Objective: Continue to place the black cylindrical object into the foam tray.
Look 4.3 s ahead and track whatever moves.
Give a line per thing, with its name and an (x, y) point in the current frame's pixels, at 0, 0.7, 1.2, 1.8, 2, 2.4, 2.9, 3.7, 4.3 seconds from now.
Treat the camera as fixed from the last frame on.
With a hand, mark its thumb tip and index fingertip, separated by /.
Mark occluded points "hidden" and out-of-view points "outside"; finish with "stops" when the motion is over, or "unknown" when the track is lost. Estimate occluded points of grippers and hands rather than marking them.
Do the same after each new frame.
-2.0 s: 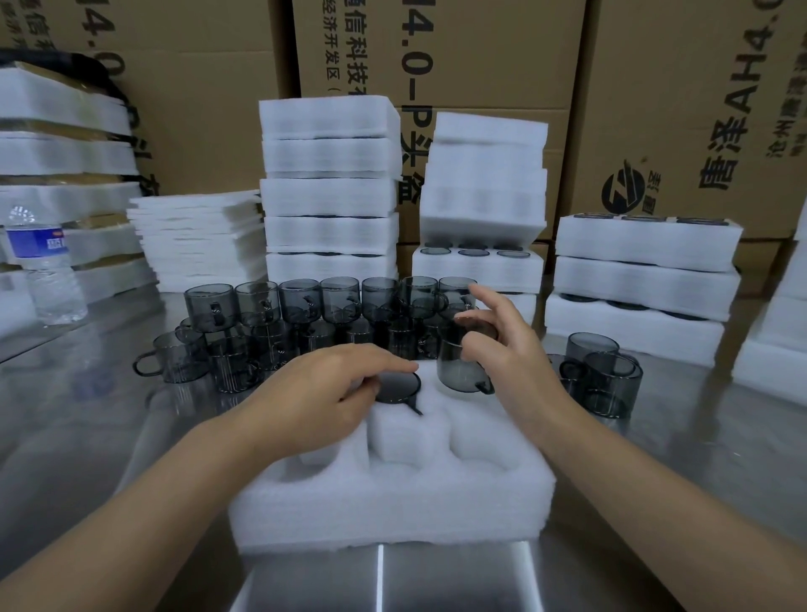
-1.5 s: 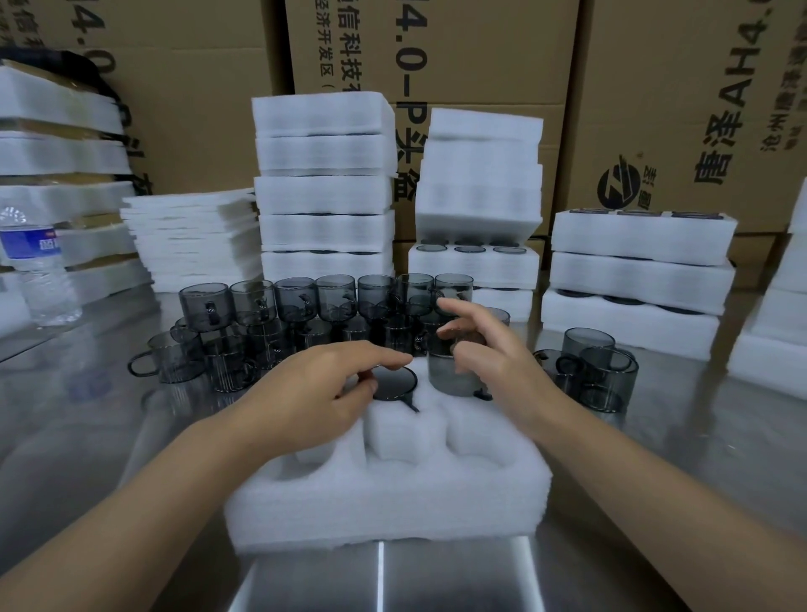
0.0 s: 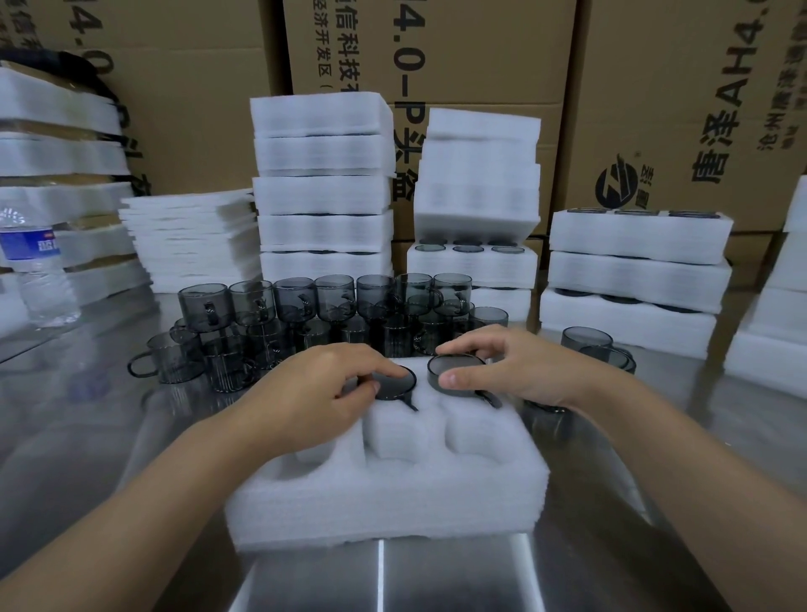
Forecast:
smoky black glass cup: (549, 397) (549, 397) (549, 397) (528, 377) (509, 311) (409, 304) (398, 317) (400, 312) (408, 325)
left hand: (376, 380)/(414, 371) (377, 379)/(412, 378) (380, 379)/(411, 380) (379, 378)/(408, 379) (379, 377)/(408, 370) (376, 365)/(377, 285) (389, 357)/(375, 301) (389, 375)/(389, 362) (386, 378)/(413, 372)
right hand: (441, 378)/(425, 352) (435, 388)/(423, 362) (520, 337)/(547, 360) (520, 352)/(529, 360) (497, 311)/(508, 316) (426, 334)/(431, 327) (420, 347)/(418, 338) (428, 339)/(427, 278) (438, 343)/(419, 280)

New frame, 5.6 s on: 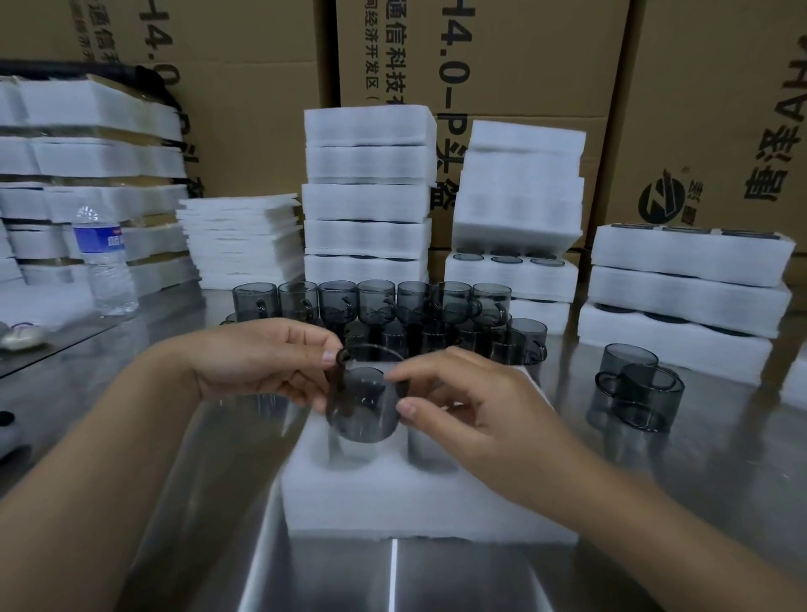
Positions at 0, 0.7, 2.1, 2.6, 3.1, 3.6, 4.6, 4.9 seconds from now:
smoky black glass cup: (366, 394) (344, 428) (345, 445) stops
smoky black glass cup: (649, 399) (649, 399) (649, 399) (619, 396) (503, 321) (418, 347) (451, 335) (452, 336)
left hand: (351, 369)/(339, 384) (326, 395)/(347, 401) (392, 330)/(376, 343) (450, 379)/(441, 389) (431, 349)/(436, 331) (427, 331)/(426, 330) (406, 336)/(414, 321) (416, 343)/(414, 324)
right hand: (398, 406)/(377, 380) (387, 436)/(356, 415) (592, 378)/(612, 356) (599, 383)/(578, 358) (515, 328)/(495, 265) (456, 388)/(419, 314) (440, 371)/(456, 297) (443, 369)/(457, 291)

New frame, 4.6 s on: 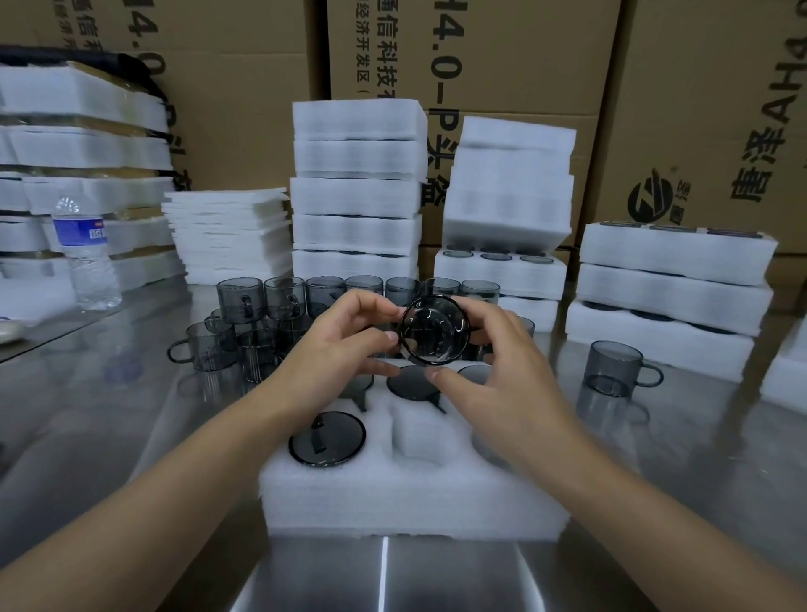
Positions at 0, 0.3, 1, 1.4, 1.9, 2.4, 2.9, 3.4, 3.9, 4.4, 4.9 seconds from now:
smoky black glass cup: (434, 331) (435, 331) (435, 387) (428, 414) (417, 434) stops
smoky black glass cup: (613, 368) (613, 368) (613, 368) (613, 368) (613, 368) (613, 368) (613, 368) (609, 364) (564, 328) (446, 338) (433, 342)
left hand: (391, 332)/(399, 317) (400, 339)/(398, 319) (403, 339)/(410, 341) (405, 365)/(424, 355) (391, 401)/(440, 356) (397, 404)/(443, 358) (400, 400)/(439, 388) (399, 399)/(442, 394) (400, 399)/(443, 393) (419, 328)/(423, 325) (413, 352)/(422, 325)
right hand: (425, 367)/(442, 293) (428, 366)/(442, 287) (387, 412)/(429, 338) (377, 454)/(388, 366) (378, 441)/(391, 397) (376, 468)/(398, 417) (502, 310)/(502, 295) (589, 367)/(600, 353) (563, 327)/(557, 321) (443, 358)/(444, 344) (439, 373)/(438, 298)

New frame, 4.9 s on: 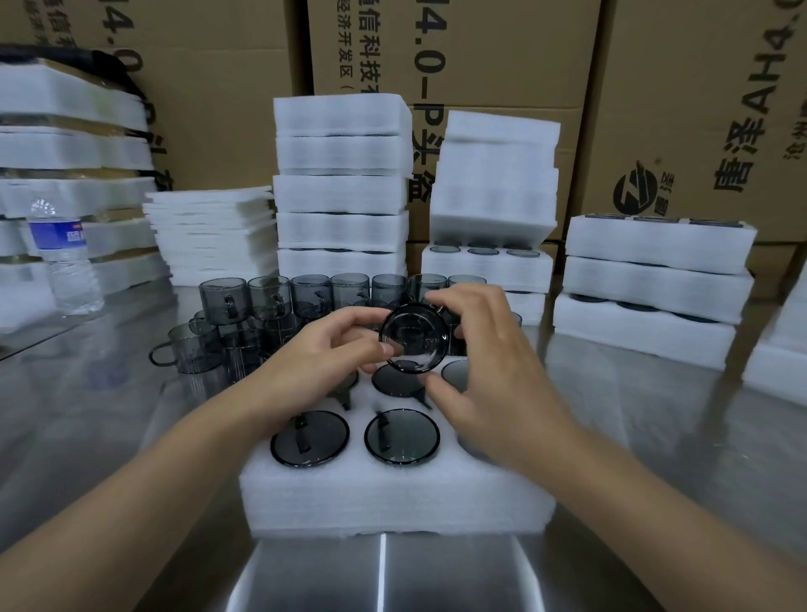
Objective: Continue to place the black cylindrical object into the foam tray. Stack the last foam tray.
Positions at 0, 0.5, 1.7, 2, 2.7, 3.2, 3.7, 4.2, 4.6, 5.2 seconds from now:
smoky black glass cup: (458, 375) (458, 375) (458, 375) (458, 375) (458, 375) hidden hidden hidden (487, 376) (775, 53)
smoky black glass cup: (309, 439) (309, 439) (309, 439) (309, 439) (309, 439) (309, 439) (309, 439) (309, 439) (313, 443) (609, 95)
smoky black glass cup: (402, 437) (402, 437) (402, 437) (402, 437) (402, 437) (402, 437) (402, 437) (402, 437) (401, 433) (673, 102)
smoky black glass cup: (415, 338) (415, 339) (466, 336) (503, 398) (495, 421) (493, 442) (488, 450) (486, 441) (485, 433) (763, 94)
white six-slot foam tray: (401, 453) (401, 453) (401, 453) (401, 453) (401, 453) (401, 453) (401, 453) (401, 453) (399, 446) (672, 124)
left hand: (395, 349)/(406, 321) (416, 379)/(399, 319) (411, 368)/(424, 355) (413, 377)/(425, 358) (407, 386)/(424, 367) (412, 389)/(426, 371) (409, 379)/(422, 341) (397, 382)/(417, 375) (313, 542)/(366, 441) (569, 123)/(613, 97)
right hand: (423, 369)/(421, 294) (433, 361)/(419, 300) (462, 343)/(455, 304) (518, 398)/(459, 363) (458, 327)/(421, 323) (417, 396)/(381, 368) (418, 405)/(394, 372) (411, 417)/(396, 368) (480, 526)/(502, 474) (744, 140)/(762, 97)

